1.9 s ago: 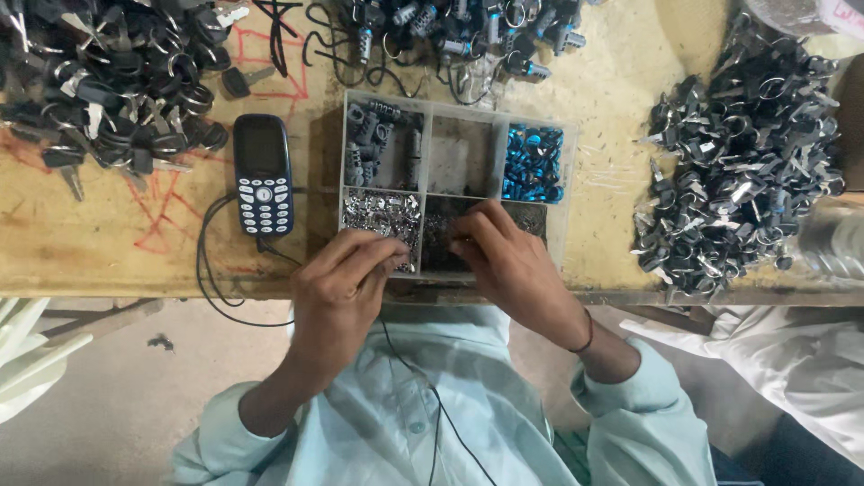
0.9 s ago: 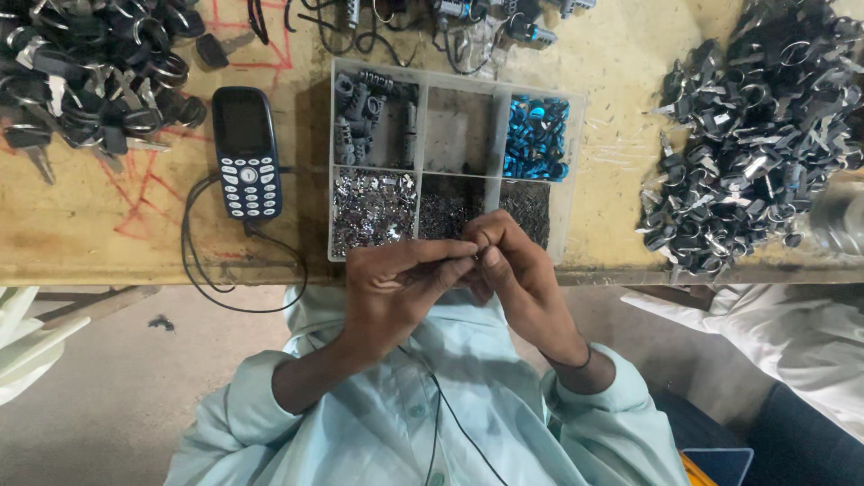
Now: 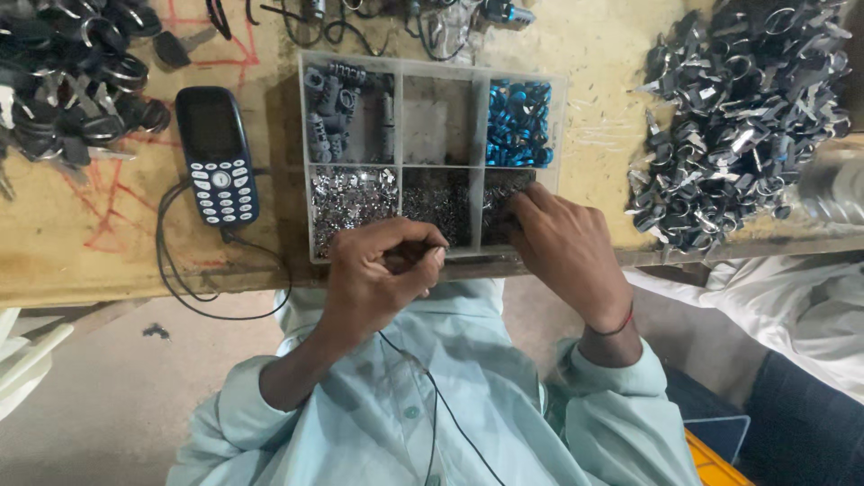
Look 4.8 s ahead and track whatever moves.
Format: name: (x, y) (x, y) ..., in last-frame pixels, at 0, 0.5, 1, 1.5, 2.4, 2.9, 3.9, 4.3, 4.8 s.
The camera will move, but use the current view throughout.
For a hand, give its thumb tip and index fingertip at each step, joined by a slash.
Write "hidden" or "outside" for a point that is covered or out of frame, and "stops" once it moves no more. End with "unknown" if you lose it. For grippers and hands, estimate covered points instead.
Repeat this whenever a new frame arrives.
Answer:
grey lock cylinder: hidden hidden hidden hidden (471, 257) (447, 263) (459, 246) (463, 262) hidden
blue lock cap: hidden hidden hidden hidden hidden hidden (548, 156) (470, 261) hidden
left hand: (438, 253)/(440, 246) (456, 257)/(454, 247) (453, 267)/(453, 255) (426, 265)/(430, 257) (446, 278)/(445, 275) (444, 277)/(433, 271) (442, 268)/(460, 249) (450, 294)/(463, 268) (440, 309)/(480, 276)
right hand: (513, 232)/(519, 215) (496, 250)/(497, 237) (470, 262)/(480, 252) (435, 168)/(433, 152) (457, 271)/(475, 236) (484, 268)/(458, 255) (555, 164)/(561, 162) (472, 265)/(482, 238) (470, 298)/(469, 247)

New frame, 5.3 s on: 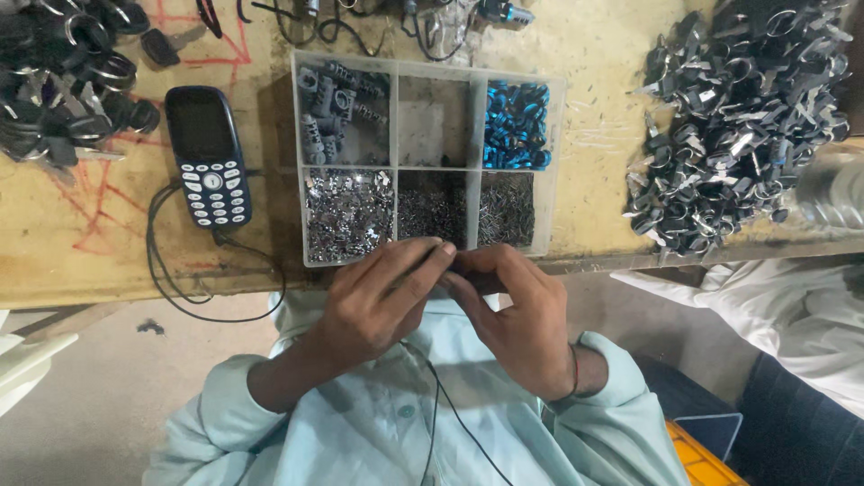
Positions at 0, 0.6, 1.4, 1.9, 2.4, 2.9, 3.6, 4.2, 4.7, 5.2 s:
grey lock cylinder: hidden (443, 255) (439, 260) (437, 264) (448, 278) (505, 222) (591, 137) stops
blue lock cap: hidden (490, 255) (460, 301) (449, 265) (459, 278) (514, 227) (596, 149) stops
black-headed keys on a ring: hidden hidden hidden hidden (633, 207) (619, 189) (602, 165) (606, 171) stops
left hand: (426, 277)/(447, 246) (422, 280)/(441, 257) (440, 315)/(464, 274) (438, 263)/(452, 247) (439, 279)/(461, 256) (435, 306)/(450, 286) (365, 242)/(348, 237) (394, 242)/(383, 229) (440, 247)/(442, 232) (436, 241)/(441, 224)
right hand: (448, 279)/(463, 263) (502, 262)/(498, 226) (468, 305)/(481, 265) (666, 145)/(686, 132) (635, 200)/(626, 198) (496, 313)/(459, 251) (566, 192)/(566, 169) (430, 228)/(439, 214) (468, 237)/(466, 235) (465, 230)/(462, 231)

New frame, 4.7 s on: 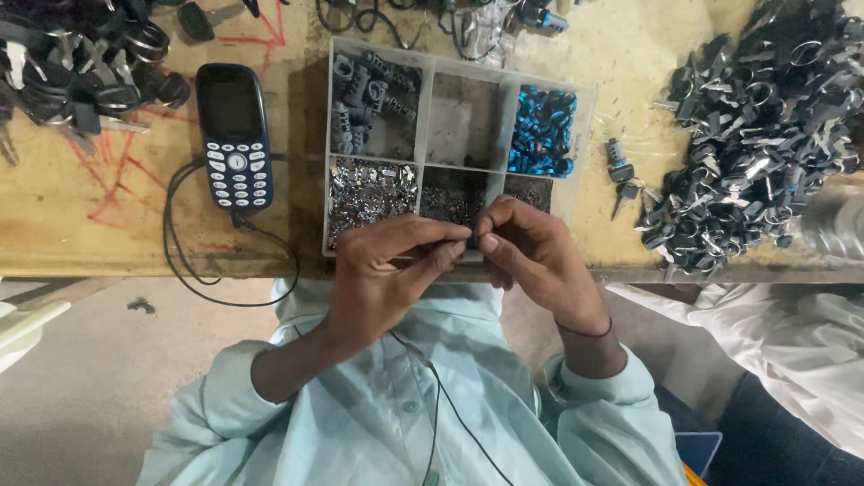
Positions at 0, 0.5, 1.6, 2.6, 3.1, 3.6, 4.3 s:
left hand: (455, 248)/(459, 233) (452, 241)/(458, 225) (457, 263)/(470, 241) (449, 264)/(448, 255) (447, 268)/(452, 258) (446, 272)/(446, 256) (436, 263)/(441, 258)
right hand: (483, 239)/(481, 238) (479, 233)/(476, 233) (480, 251)/(468, 252) (533, 231)/(540, 221) (463, 270)/(471, 257) (468, 276)/(477, 258) (407, 119)/(411, 100)

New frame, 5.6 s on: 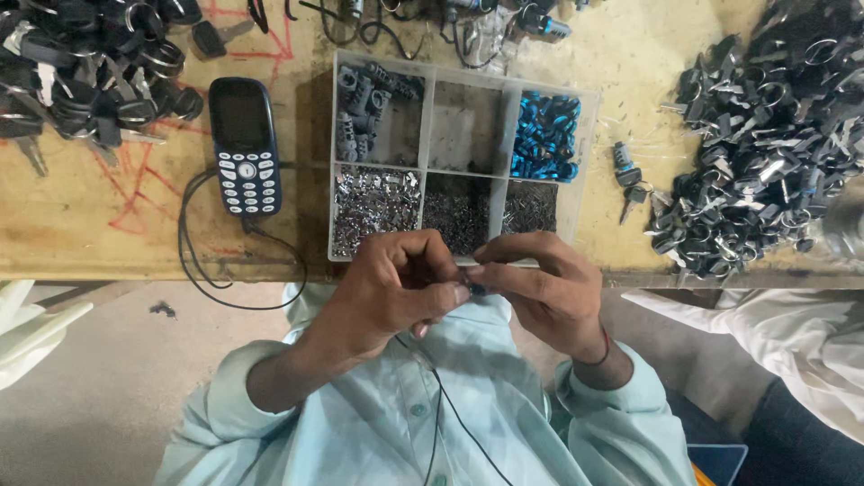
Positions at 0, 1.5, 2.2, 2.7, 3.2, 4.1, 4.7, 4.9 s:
grey lock cylinder: (621, 154) (621, 154) (621, 154) (621, 154) (621, 154) (621, 154) (621, 154) (604, 176)
blue lock cap: (625, 167) (625, 167) (625, 167) (625, 167) (625, 167) (625, 167) (625, 167) (611, 183)
grey lock cylinder: (466, 275) (474, 267) (481, 270) (458, 263) (433, 256) (460, 244) (476, 263) (472, 257)
blue lock cap: hidden (583, 140) (491, 274) (477, 279) (447, 256) (474, 244) (489, 265) (485, 260)
left hand: (460, 297)/(446, 293) (467, 278)/(465, 266) (461, 294)/(467, 282) (461, 315)/(477, 287) (436, 266)/(441, 237) (465, 259)/(470, 231) (474, 270)/(491, 243) (466, 267)/(484, 240)
right hand: (481, 282)/(480, 270) (591, 137)/(584, 125) (508, 274)/(501, 255) (487, 288)/(489, 258) (471, 208)/(470, 189) (541, 123)/(545, 107) (623, 216)/(657, 204) (633, 206)/(655, 200)

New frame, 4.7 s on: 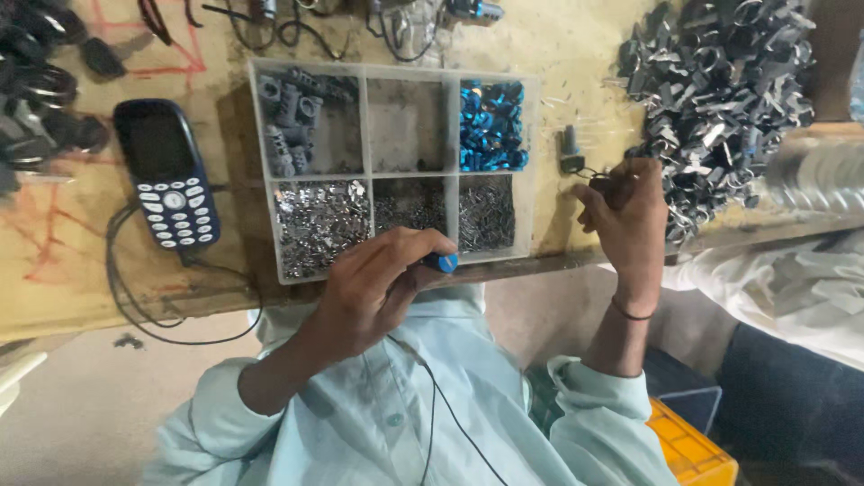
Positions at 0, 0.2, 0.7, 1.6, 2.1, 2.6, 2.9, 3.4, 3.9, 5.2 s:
grey lock cylinder: (570, 138) (551, 158) (424, 215) hidden hidden hidden hidden hidden hidden hidden
blue lock cap: (571, 151) (558, 165) hidden hidden hidden hidden hidden hidden hidden hidden
black-headed keys on a ring: (589, 173) (579, 174) (433, 236) hidden hidden hidden hidden hidden hidden hidden
left hand: (433, 268)/(445, 240) (425, 265)/(438, 237) (418, 264)/(411, 233) (339, 245)/(325, 236) (369, 247)/(365, 234) (413, 247)/(411, 232) (414, 258)/(415, 240) (412, 252)/(410, 230) (409, 256)/(413, 236) (415, 255)/(414, 250)
right hand: (578, 191)/(609, 176) (585, 182)/(605, 173) (427, 273)/(464, 241) (416, 232)/(420, 223) (426, 239)/(427, 226) (441, 240)/(438, 233) (435, 250)/(440, 233) (439, 239)/(436, 221) (441, 257)/(439, 238) (487, 213)/(494, 200)

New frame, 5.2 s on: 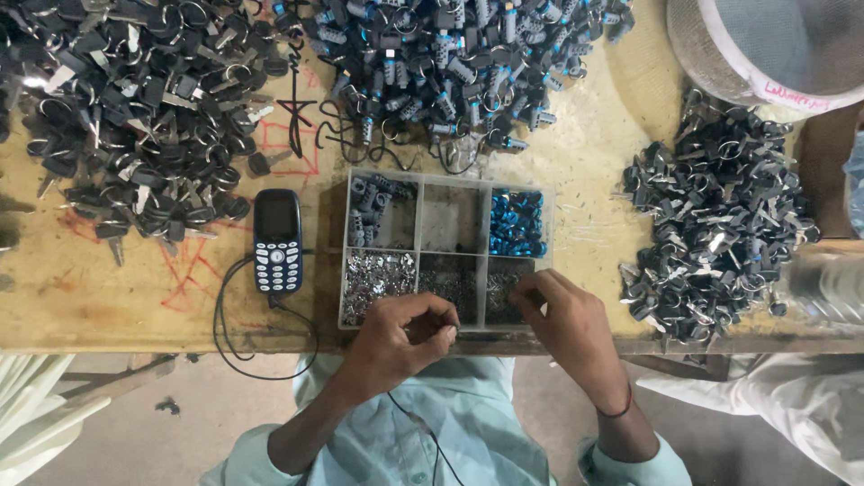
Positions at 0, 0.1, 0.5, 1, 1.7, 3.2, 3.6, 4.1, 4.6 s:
grey lock cylinder: hidden hidden hidden hidden (404, 195) (455, 328) (461, 332) (476, 324) (452, 342)
blue lock cap: hidden hidden hidden hidden hidden hidden hidden (494, 312) (461, 344)
left hand: (452, 331)/(451, 328) (453, 333)/(451, 328) (455, 324)/(462, 316) (460, 341)/(462, 336) (444, 322)/(449, 318) (450, 334)/(444, 334) (455, 345)/(457, 327) (452, 359)/(469, 334) (450, 352)/(457, 316)
right hand: (518, 303)/(524, 292) (528, 299)/(532, 291) (473, 332)/(480, 320) (471, 334)/(486, 320) (410, 212)/(413, 192) (501, 344)/(466, 319) (528, 250)/(525, 239) (507, 314)/(498, 299) (467, 357)/(468, 326)

